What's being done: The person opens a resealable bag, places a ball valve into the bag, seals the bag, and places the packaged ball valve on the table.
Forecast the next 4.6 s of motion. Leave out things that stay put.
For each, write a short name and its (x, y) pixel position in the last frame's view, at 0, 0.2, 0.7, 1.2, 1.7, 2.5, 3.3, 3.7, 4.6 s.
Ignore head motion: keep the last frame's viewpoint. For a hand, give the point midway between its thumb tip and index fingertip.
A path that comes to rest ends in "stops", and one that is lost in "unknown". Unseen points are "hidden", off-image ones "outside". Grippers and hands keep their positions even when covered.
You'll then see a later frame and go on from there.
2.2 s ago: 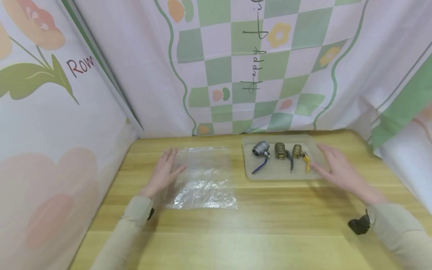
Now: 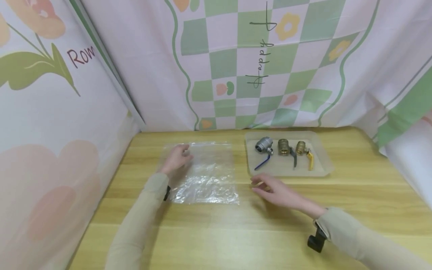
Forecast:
clear resealable plastic bag: (210, 173) (210, 173) (210, 173) (210, 173) (211, 172) (211, 173) (211, 174) (211, 174) (219, 187)
right hand: (261, 185) (256, 187) (251, 186) (248, 184) (246, 183) (246, 184) (245, 185) (245, 185) (247, 190)

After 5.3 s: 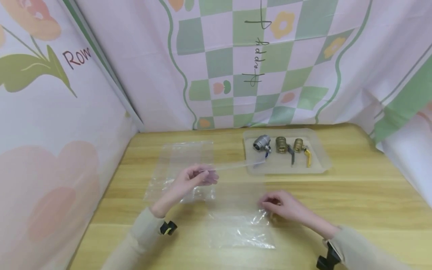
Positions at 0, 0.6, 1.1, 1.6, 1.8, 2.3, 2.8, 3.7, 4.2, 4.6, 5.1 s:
clear resealable plastic bag: (238, 202) (244, 216) (245, 219) stops
left hand: (221, 172) (233, 186) (240, 194) (241, 195) (242, 195) (245, 195) (245, 195) (244, 193) stops
right hand: (269, 205) (279, 187) (275, 190) (267, 193) (265, 195) (266, 197) (267, 192) stops

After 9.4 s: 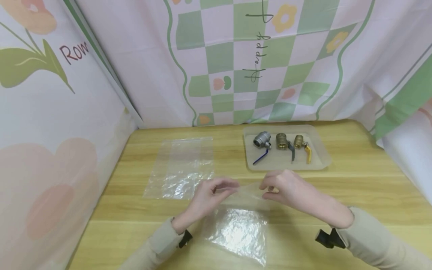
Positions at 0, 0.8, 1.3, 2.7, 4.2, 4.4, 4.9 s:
clear resealable plastic bag: (240, 220) (241, 220) (244, 220) (246, 218) (245, 212) stops
left hand: (245, 188) (246, 196) (247, 198) (243, 197) (239, 191) (241, 193) (246, 193)

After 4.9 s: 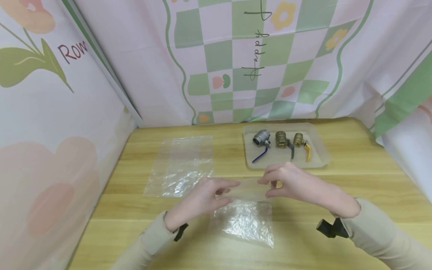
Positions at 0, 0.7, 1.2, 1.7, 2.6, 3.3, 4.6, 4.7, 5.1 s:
right hand: (271, 190) (273, 190) (272, 192) (272, 180) (307, 140) (317, 142) unknown

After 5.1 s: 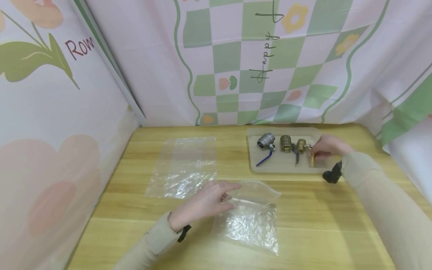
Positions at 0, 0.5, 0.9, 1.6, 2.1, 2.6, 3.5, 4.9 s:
clear resealable plastic bag: (248, 215) (249, 215) (250, 211) (250, 204) (250, 198) (252, 199) (252, 199) (264, 201)
brass ball valve with yellow handle: (306, 148) (309, 146) (309, 138) (287, 137) (266, 138) (255, 147) (255, 169) (256, 185)
left hand: (247, 196) (247, 195) (247, 192) (245, 185) (245, 179) (248, 178) (247, 179) (253, 178)
right hand: (320, 156) (320, 155) (321, 142) (301, 142) (280, 144) (268, 154) (268, 168) (269, 180)

